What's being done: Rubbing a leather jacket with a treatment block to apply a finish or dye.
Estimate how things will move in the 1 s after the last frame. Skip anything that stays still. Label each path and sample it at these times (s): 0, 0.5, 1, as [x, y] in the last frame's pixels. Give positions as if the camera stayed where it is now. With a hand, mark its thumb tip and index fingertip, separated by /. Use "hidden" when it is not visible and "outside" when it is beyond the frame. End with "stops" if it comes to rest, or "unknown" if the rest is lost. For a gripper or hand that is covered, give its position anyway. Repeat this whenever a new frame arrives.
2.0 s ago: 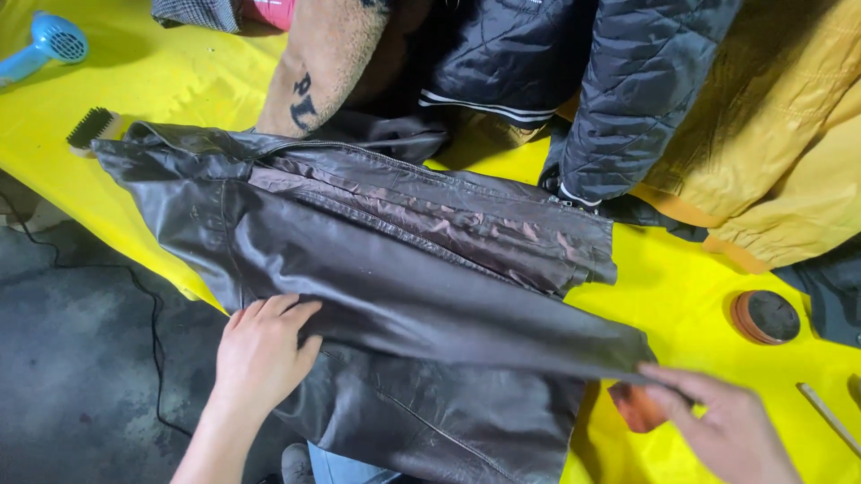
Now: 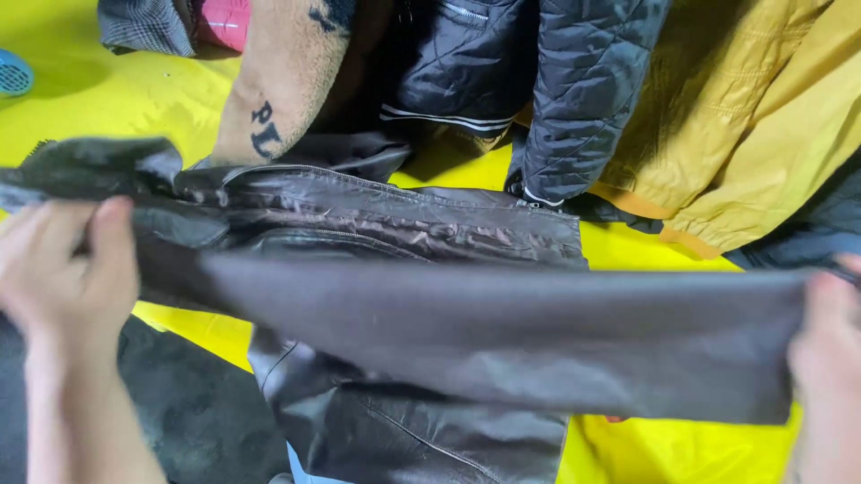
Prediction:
left hand: [118, 197]/[109, 227] [381, 319]/[362, 282] [313, 354]/[326, 327]

